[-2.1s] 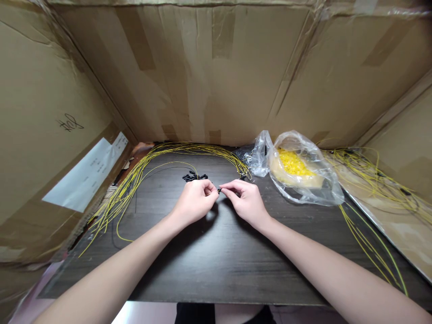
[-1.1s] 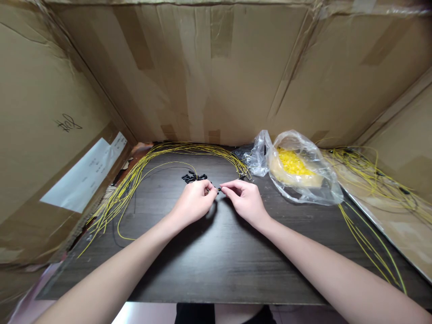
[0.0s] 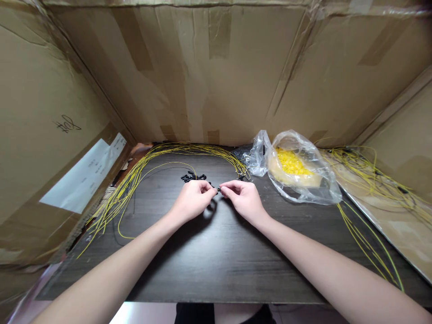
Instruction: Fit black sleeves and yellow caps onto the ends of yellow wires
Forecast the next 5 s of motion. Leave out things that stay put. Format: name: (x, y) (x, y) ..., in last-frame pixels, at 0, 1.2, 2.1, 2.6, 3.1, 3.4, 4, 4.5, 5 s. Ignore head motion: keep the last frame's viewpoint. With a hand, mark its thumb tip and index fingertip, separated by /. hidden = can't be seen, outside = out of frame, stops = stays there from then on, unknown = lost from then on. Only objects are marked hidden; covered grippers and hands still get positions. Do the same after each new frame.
left hand: (217, 191)/(214, 200) (215, 188)/(212, 195) (217, 190)/(212, 196) (217, 188)/(213, 196) (217, 188)/(212, 197) (220, 186)/(219, 193) (214, 185)/(214, 189) stops

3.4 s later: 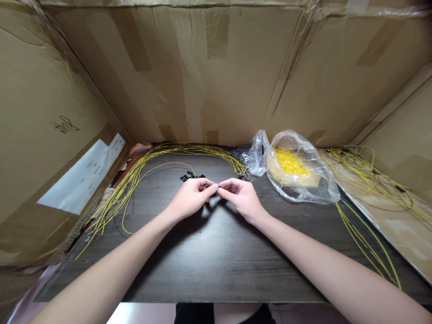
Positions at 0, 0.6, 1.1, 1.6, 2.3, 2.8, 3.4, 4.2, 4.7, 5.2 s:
yellow wire: (150, 171) (149, 171) (149, 171) (148, 171) (148, 172) (149, 171) (152, 168) (156, 166) (167, 163) (172, 162)
left hand: (219, 187)/(218, 193) (213, 185)/(213, 190) (212, 184)/(212, 188) (211, 184)/(211, 189) (210, 186)/(211, 190) (217, 191)/(217, 191) (207, 184)/(206, 188) (201, 179)/(200, 184) (214, 197)/(213, 204) (204, 186)/(202, 191)
right hand: (217, 191)/(218, 188) (217, 191)/(220, 190) (217, 190)/(220, 191) (218, 189)/(222, 191) (221, 186)/(223, 184) (219, 191)/(219, 195) (223, 192)/(224, 195) (240, 178)/(236, 191) (217, 201)/(219, 207) (225, 207)/(231, 212)

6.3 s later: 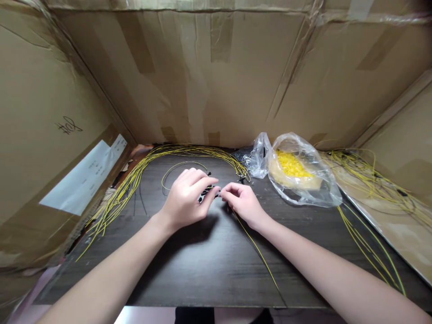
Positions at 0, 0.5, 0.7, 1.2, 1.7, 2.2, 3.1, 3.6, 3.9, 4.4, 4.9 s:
yellow wire: (226, 200) (233, 210) (231, 212) (238, 219) (237, 233) (228, 232) (235, 248) (255, 247) (260, 251) (259, 259) (258, 261)
small black sleeve: hidden (221, 182) (219, 181) (210, 176) (203, 173) (218, 186) (207, 176) (218, 185) (215, 181) (210, 178) (216, 184)
left hand: (216, 192)/(219, 186) (224, 188)/(224, 181) (223, 185)/(224, 183) (216, 179)/(215, 179) (207, 174)/(208, 174) (221, 190)/(220, 193) (210, 176)/(212, 177) (221, 188)/(222, 190) (218, 183)/(218, 184) (214, 180)/(216, 179) (219, 187)/(221, 185)
right hand: (221, 193)/(222, 199) (226, 188)/(226, 190) (224, 191)/(222, 193) (221, 196)/(222, 200) (217, 211)/(219, 216) (219, 193)/(221, 200) (220, 223)/(227, 224) (220, 193)/(224, 199) (221, 205)/(224, 208) (215, 207)/(221, 209) (219, 195)/(222, 200)

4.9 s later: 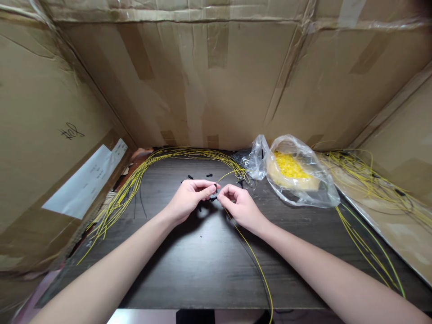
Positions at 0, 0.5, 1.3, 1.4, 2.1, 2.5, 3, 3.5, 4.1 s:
yellow wire: (257, 262) (260, 265) (256, 269) (257, 269) (264, 271) (272, 271) stops
small black sleeve: (215, 186) (208, 181) (214, 185) (213, 184) (206, 179) (214, 185) (212, 182) stops
left hand: (218, 189)/(220, 187) (212, 183)/(212, 181) (218, 187)/(219, 187) (217, 186)/(218, 185) (210, 180)/(210, 179) (218, 187)/(220, 186) (215, 185)/(217, 182) (214, 182)/(215, 180) (212, 181)/(215, 179)
right hand: (218, 197)/(221, 202) (221, 215)/(221, 216) (219, 204)/(223, 208) (220, 207)/(223, 210) (221, 226)/(227, 228) (218, 198)/(221, 204) (221, 208)/(224, 211) (220, 214)/(224, 216) (221, 220)/(225, 222)

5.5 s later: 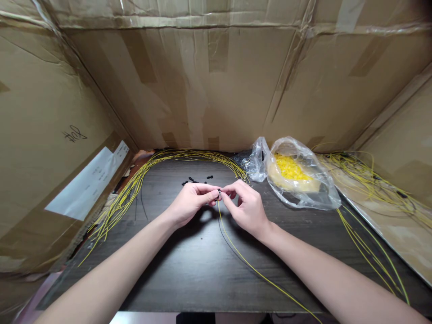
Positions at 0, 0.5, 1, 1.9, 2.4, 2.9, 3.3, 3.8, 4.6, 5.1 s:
small black sleeve: (219, 192) (220, 192) (218, 190) (213, 185) (214, 185) (213, 185) (213, 185) (214, 187) (218, 191) (218, 192)
small yellow cap: hidden hidden hidden hidden hidden (284, 157) (234, 177) (221, 192) stops
left hand: (220, 195)/(223, 190) (221, 197)/(224, 193) (221, 193)/(222, 191) (216, 187)/(216, 183) (215, 187)/(216, 183) (215, 187)/(216, 183) (215, 187)/(216, 182) (217, 190)/(216, 187) (221, 195)/(220, 193) (220, 195)/(220, 195)
right hand: (226, 195)/(222, 196) (226, 195)/(223, 197) (227, 193)/(224, 190) (283, 173)/(281, 171) (280, 175)/(278, 172) (285, 159)/(283, 156) (234, 178)/(235, 171) (221, 195)/(221, 188) stops

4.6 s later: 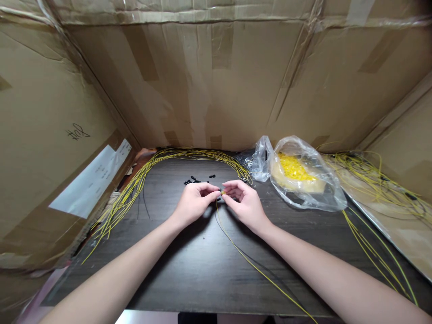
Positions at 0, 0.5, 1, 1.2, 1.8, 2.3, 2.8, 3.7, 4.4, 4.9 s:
yellow wire: (259, 272) (259, 273) (258, 273) (258, 274) (257, 277) (251, 282) (253, 283) (264, 271) (352, 261) (373, 250)
small black sleeve: (220, 191) (220, 192) (219, 193) (220, 193) (220, 196) (221, 201) (222, 201) (227, 186) (317, 139) (310, 139)
small yellow cap: (223, 193) (223, 193) (222, 193) (222, 193) (223, 196) (223, 204) (224, 202) (230, 184) (321, 136) (312, 136)
left hand: (223, 194)/(222, 193) (223, 195)/(222, 194) (221, 195)/(222, 196) (221, 195)/(221, 197) (220, 199)/(222, 201) (221, 205)/(221, 207) (223, 203)/(223, 206) (223, 192)/(223, 182) (217, 183)/(215, 185) (218, 184)/(216, 187)
right hand: (222, 197)/(223, 187) (223, 196)/(223, 187) (223, 197)/(224, 191) (222, 198)/(224, 193) (222, 201)/(224, 196) (222, 207)/(225, 209) (224, 206)/(228, 207) (225, 194)/(226, 197) (315, 148)/(314, 153) (311, 143)/(312, 146)

